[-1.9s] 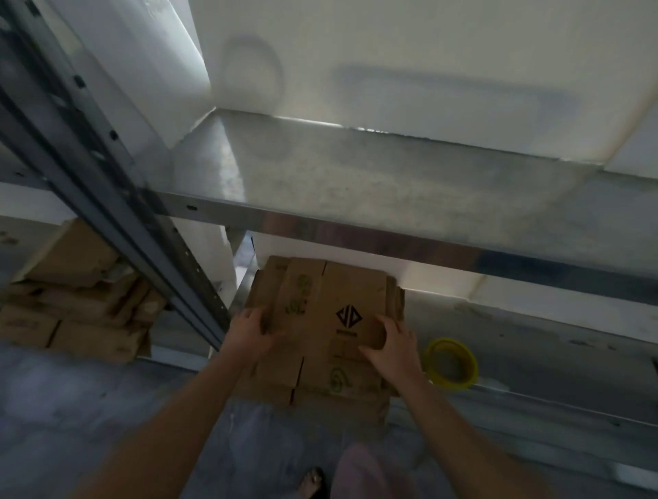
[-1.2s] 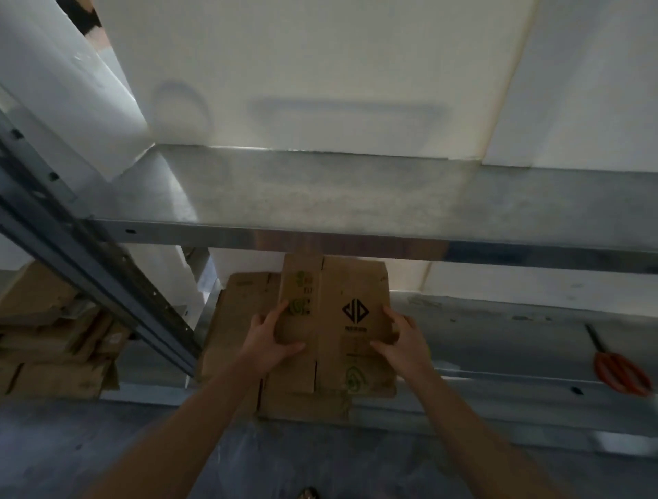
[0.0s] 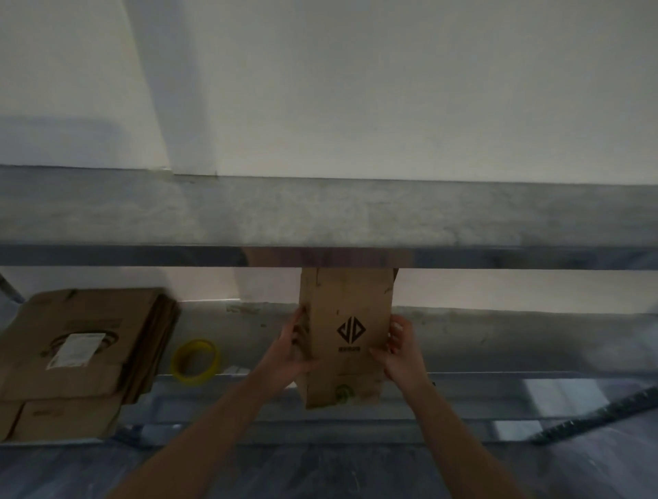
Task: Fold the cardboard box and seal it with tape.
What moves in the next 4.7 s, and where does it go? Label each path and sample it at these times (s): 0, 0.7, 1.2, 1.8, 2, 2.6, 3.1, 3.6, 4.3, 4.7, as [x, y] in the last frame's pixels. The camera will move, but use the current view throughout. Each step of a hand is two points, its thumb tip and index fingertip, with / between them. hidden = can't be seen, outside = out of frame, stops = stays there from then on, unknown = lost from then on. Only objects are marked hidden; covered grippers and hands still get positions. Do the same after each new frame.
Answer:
small brown cardboard box: [347, 334] [331, 329] [333, 333] [327, 335] [323, 329] [317, 331] [313, 330] [318, 332] [328, 336] [320, 337]
left hand: [327, 365]/[304, 309] [310, 324]/[280, 283] [303, 326]/[284, 280] [295, 338]/[275, 295] [295, 336]/[291, 310] [284, 333]/[287, 303] [281, 340]/[280, 307] [291, 327]/[282, 287] [305, 351]/[300, 300] [302, 344]/[293, 299]
right hand: [368, 348]/[383, 318] [354, 339]/[371, 292] [355, 327]/[378, 290] [355, 340]/[374, 301] [352, 339]/[370, 302] [343, 337]/[360, 295] [334, 336]/[338, 310] [333, 333]/[354, 278] [347, 336]/[360, 295] [339, 330]/[349, 297]

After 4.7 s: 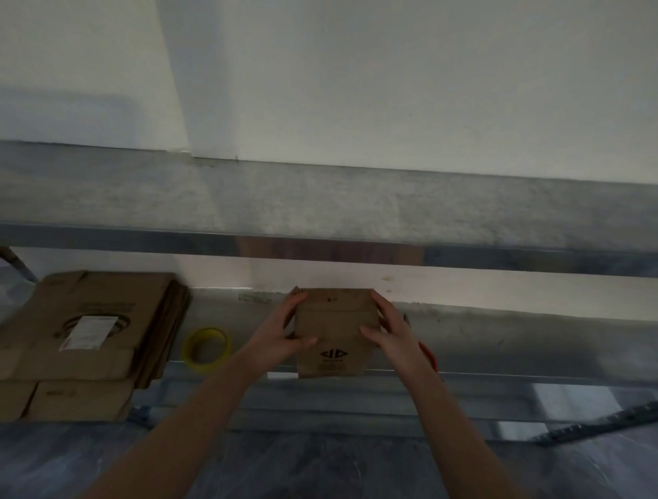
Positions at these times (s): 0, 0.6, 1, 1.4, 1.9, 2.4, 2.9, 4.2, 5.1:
yellow tape roll: [207, 349] [207, 349] [207, 349] [207, 349] [205, 348] [188, 325] [266, 320] [313, 294] [330, 291]
left hand: [319, 339]/[311, 293] [316, 321]/[305, 279] [256, 335]/[255, 292] [202, 366]/[207, 330] [200, 368]/[206, 359] [180, 341]/[193, 325] [263, 331]/[271, 302] [319, 287]/[315, 266] [343, 291]/[345, 264]
right hand: [358, 326]/[368, 292] [353, 320]/[367, 285] [291, 338]/[294, 298] [233, 367]/[242, 336] [246, 356]/[246, 353] [241, 345]/[243, 335] [331, 320]/[337, 302] [369, 304]/[367, 291] [379, 315]/[376, 304]

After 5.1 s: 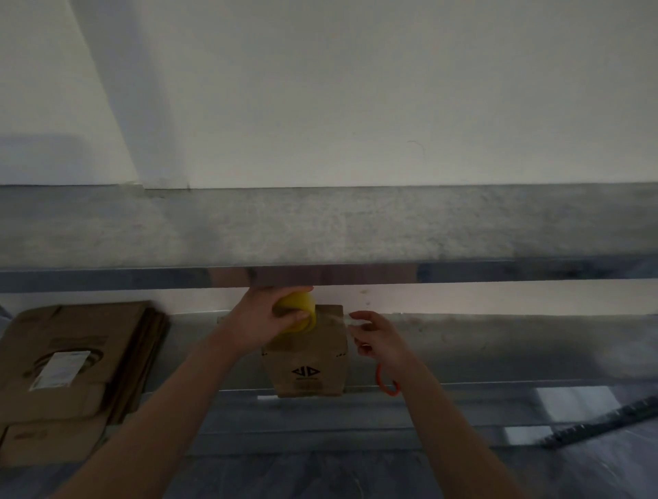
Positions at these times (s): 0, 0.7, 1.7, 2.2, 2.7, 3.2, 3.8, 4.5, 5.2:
small brown cardboard box: [306, 352] [309, 351] [307, 355] [300, 353] [291, 362] [291, 363] [283, 361] [282, 359] [314, 357]
yellow tape roll: [294, 312] [294, 310] [288, 309] [267, 305] [264, 312] [258, 320] [214, 331] [201, 374] [251, 369]
left hand: [307, 311]/[309, 283] [307, 308]/[301, 291] [301, 309]/[294, 292] [285, 308]/[280, 281] [279, 321]/[273, 292] [272, 319]/[262, 296] [231, 335]/[220, 312] [214, 364]/[215, 342] [264, 361]/[268, 332]
right hand: [351, 331]/[349, 320] [348, 325]/[351, 309] [318, 338]/[332, 308] [304, 329]/[322, 309] [304, 337]/[321, 318] [303, 337]/[319, 320] [294, 338]/[311, 317] [293, 337]/[307, 321] [331, 349]/[350, 327]

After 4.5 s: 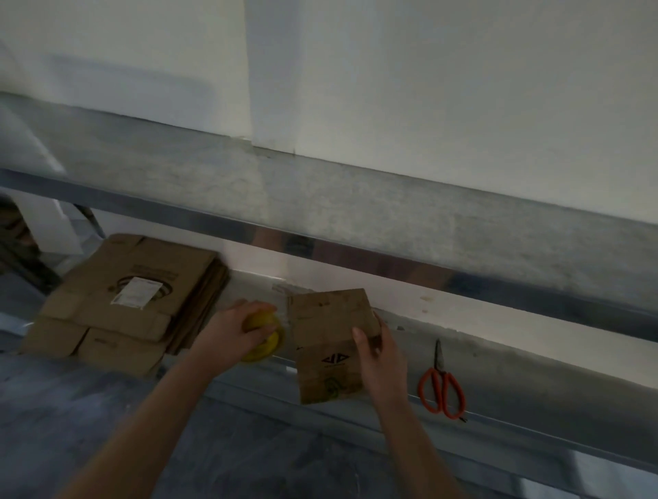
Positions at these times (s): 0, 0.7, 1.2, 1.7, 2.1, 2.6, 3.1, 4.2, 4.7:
small brown cardboard box: [332, 343] [365, 350] [361, 349] stops
yellow tape roll: [260, 335] [303, 344] [287, 327] [287, 333] [288, 335] [286, 334] [278, 327] [265, 331] [265, 335]
red-handled scissors: [440, 387] [440, 387] [440, 387] [440, 387] [440, 387] [438, 379] [461, 404] [299, 387] [313, 387]
left hand: [273, 329]/[278, 308] [317, 339]/[326, 313] [300, 342]/[302, 316] [299, 343]/[302, 325] [299, 343]/[301, 325] [298, 336]/[297, 319] [295, 332]/[295, 313] [292, 328]/[293, 314] [293, 330]/[293, 319]
right hand: [354, 326]/[366, 312] [391, 349]/[410, 331] [386, 346]/[402, 331] [394, 353]/[417, 334] [441, 392]/[456, 372] [437, 382]/[451, 386] [453, 418]/[471, 419] [286, 386]/[296, 391] [315, 399]/[307, 393]

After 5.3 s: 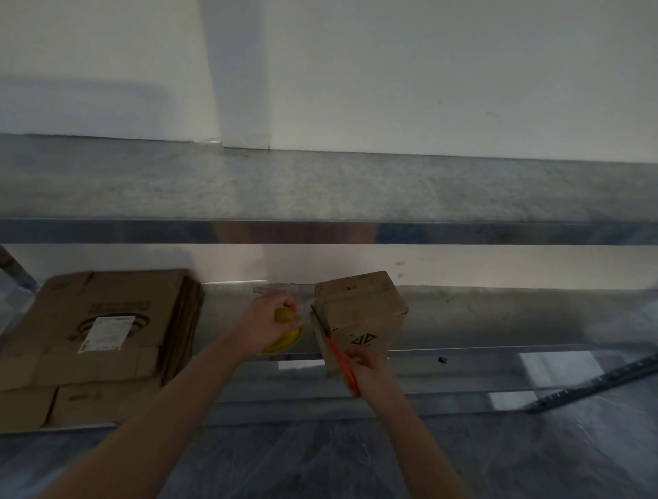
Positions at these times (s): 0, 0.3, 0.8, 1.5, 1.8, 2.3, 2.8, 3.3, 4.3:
yellow tape roll: [281, 328] [283, 330] [283, 320] [286, 325] [289, 328] [287, 324] [282, 325] [231, 329] [238, 326]
red-handled scissors: [338, 355] [338, 356] [357, 364] [430, 331] [415, 324] [422, 334] stops
left hand: [305, 322]/[301, 312] [304, 325]/[300, 314] [302, 313]/[298, 302] [302, 317]/[299, 306] [307, 320]/[304, 310] [305, 317]/[303, 306] [300, 317]/[297, 304] [246, 327]/[243, 315] [245, 330]/[247, 316]
right hand: [346, 363]/[338, 363] [346, 364]/[340, 369] [351, 369]/[364, 363] [430, 330]/[438, 340] [417, 331]/[421, 321] [352, 323]/[370, 284] [328, 321]/[345, 288] [326, 310]/[348, 279] [254, 339]/[263, 316]

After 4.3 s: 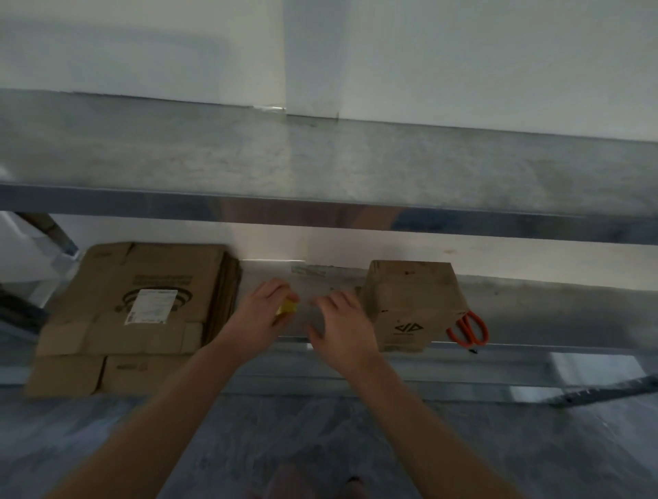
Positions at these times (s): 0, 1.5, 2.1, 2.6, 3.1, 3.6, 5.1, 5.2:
small brown cardboard box: [411, 305] [411, 305] [411, 305] [411, 305] [402, 303] [402, 304] [387, 287] [374, 291]
yellow tape roll: [285, 308] [276, 309] stops
left hand: [293, 313]/[296, 299] [282, 342]/[290, 314] [285, 338]/[284, 306] [342, 312]/[336, 269] [411, 307]/[382, 269] [410, 313]/[385, 273] [391, 304]/[386, 267] [379, 306]/[376, 269]
right hand: [304, 323]/[311, 300] [314, 339]/[311, 347] [313, 334]/[326, 333] [362, 319]/[372, 280] [458, 302]/[456, 277] [444, 305]/[451, 274] [412, 303]/[420, 264] [400, 305]/[405, 267]

